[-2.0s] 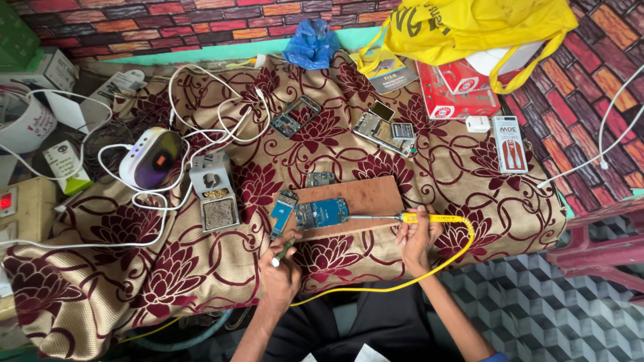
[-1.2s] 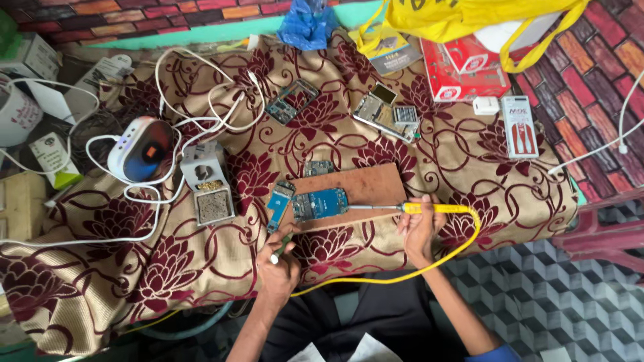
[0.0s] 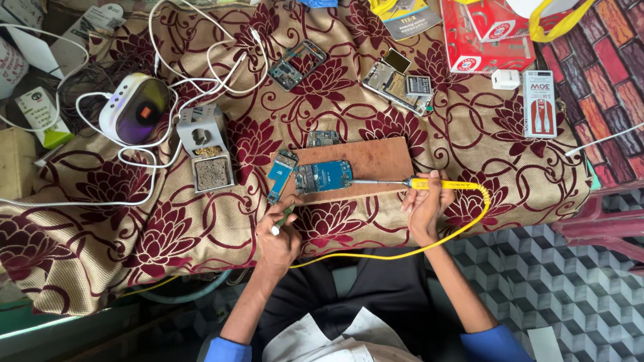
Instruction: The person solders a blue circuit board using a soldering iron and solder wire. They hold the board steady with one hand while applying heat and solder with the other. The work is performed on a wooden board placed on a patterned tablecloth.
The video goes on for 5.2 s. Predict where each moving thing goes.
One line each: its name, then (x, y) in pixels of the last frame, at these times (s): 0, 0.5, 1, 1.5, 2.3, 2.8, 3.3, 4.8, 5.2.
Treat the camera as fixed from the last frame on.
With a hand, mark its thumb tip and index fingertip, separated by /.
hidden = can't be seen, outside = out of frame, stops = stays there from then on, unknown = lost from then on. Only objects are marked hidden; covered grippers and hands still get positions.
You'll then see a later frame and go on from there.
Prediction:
yellow soldering iron: (418, 184) (416, 179) (414, 180) (414, 179) (413, 181) (420, 178) (419, 181) (429, 169) (440, 169)
green screwdriver with white cap: (283, 218) (284, 220) (285, 219) (286, 219) (286, 221) (289, 217) (285, 211) (289, 213) (324, 209)
wide blue circuit board: (324, 176) (324, 176) (324, 176) (324, 176) (324, 176) (324, 176) (324, 176) (321, 174) (337, 178)
left hand: (283, 217)/(281, 216) (284, 217)/(282, 214) (286, 217)/(283, 214) (285, 218)/(283, 214) (287, 218)/(283, 216) (289, 220)/(285, 217) (287, 214)/(292, 210) (291, 213)/(288, 214) (325, 210)/(317, 207)
right hand: (436, 174)/(421, 180) (433, 174)/(417, 174) (432, 174)/(416, 176) (430, 173)/(416, 174) (426, 173)/(417, 179) (440, 173)/(424, 175) (440, 172)/(423, 176) (451, 167)/(435, 165) (461, 164)/(440, 170)

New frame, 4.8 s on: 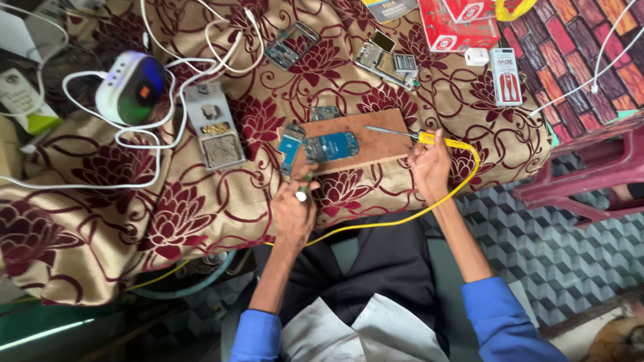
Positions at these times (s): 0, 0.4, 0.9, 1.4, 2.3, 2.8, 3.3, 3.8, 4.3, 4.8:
yellow soldering iron: (426, 138) (436, 136) (435, 140) (431, 138) (427, 138) (428, 137) (427, 139) (426, 138) (412, 143) (393, 156)
green screwdriver with white cap: (305, 185) (344, 173) (349, 160) (354, 175) (325, 160) (379, 182) (377, 175) (375, 167) (330, 185) (319, 185)
wide blue circuit board: (331, 147) (351, 146) (350, 146) (361, 143) (368, 153) (368, 153) (362, 150) (345, 148) stops
left hand: (305, 186)/(305, 185) (345, 174)/(338, 171) (343, 166)/(340, 162) (352, 181)/(345, 180) (327, 164)/(320, 159) (379, 187)/(379, 182) (375, 179)/(371, 179) (366, 177)/(372, 169) (324, 192)/(325, 183) (319, 189)/(317, 183)
right hand: (446, 133)/(431, 134) (455, 130)/(436, 138) (454, 135)/(439, 139) (449, 131)/(433, 138) (446, 132)/(428, 136) (445, 132)/(428, 138) (445, 132)/(428, 137) (443, 131)/(426, 142) (430, 137)/(415, 139) (404, 154)/(393, 148)

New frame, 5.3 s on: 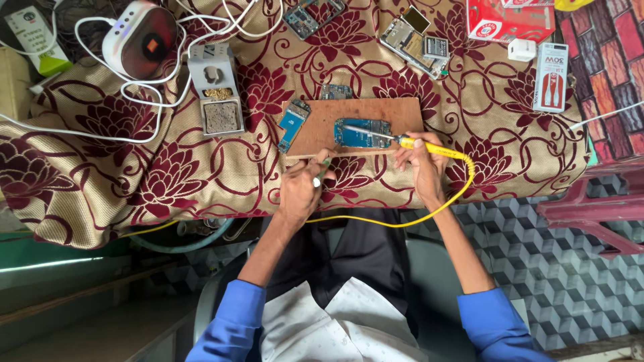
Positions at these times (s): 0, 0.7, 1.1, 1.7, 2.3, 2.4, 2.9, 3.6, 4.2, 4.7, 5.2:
left hand: (317, 171)/(320, 164) (328, 172)/(323, 161) (327, 172)/(326, 162) (328, 173)/(329, 158) stops

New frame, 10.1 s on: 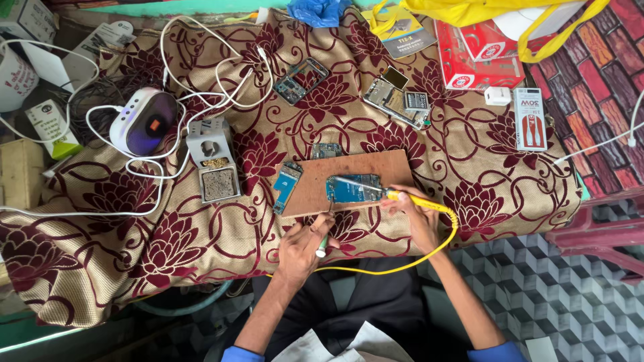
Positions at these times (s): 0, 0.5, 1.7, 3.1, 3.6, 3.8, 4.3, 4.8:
yellow soldering iron: (393, 195) (394, 195) (396, 192) (443, 197) (439, 187) (433, 184) (413, 155) (423, 205)
right hand: (403, 196)/(393, 187) (403, 196)/(392, 187) (406, 195)/(396, 185) (458, 191)/(444, 192) (451, 179)/(441, 183) (445, 174)/(437, 179) (411, 146)/(417, 151) (427, 202)/(427, 204)

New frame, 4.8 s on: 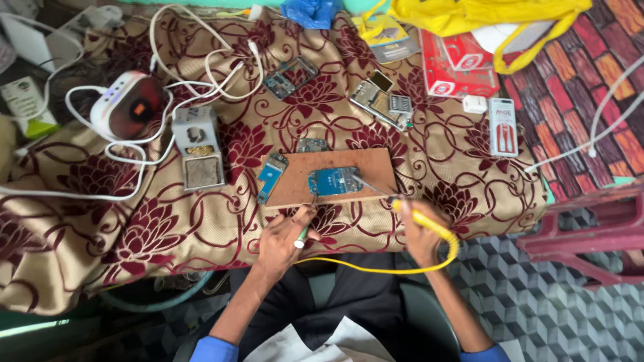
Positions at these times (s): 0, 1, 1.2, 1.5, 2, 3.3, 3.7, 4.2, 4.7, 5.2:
yellow soldering iron: (399, 205) (389, 224) (388, 224) (382, 221) (396, 204) (403, 199) (404, 191) (395, 177) (398, 191) (397, 189)
green screwdriver with white cap: (304, 232) (305, 229) (299, 221) (300, 224) (295, 222) (309, 236) (307, 240) (292, 235) (290, 227) (302, 217)
left hand: (306, 231)/(310, 209) (307, 234)/(315, 213) (311, 224)/(304, 211) (309, 225)/(307, 208) (301, 225)/(305, 213) (294, 233)/(314, 216) (309, 235)/(312, 219) (298, 241)/(302, 218) (290, 225)/(294, 217) (299, 222)/(303, 211)
right hand: (404, 203)/(403, 204) (396, 225)/(393, 227) (397, 223)/(393, 228) (388, 217)/(389, 227) (404, 209)/(404, 200) (413, 203)/(405, 197) (418, 184)/(409, 190) (400, 168)/(404, 184) (402, 181)/(404, 194) (402, 181)/(402, 195)

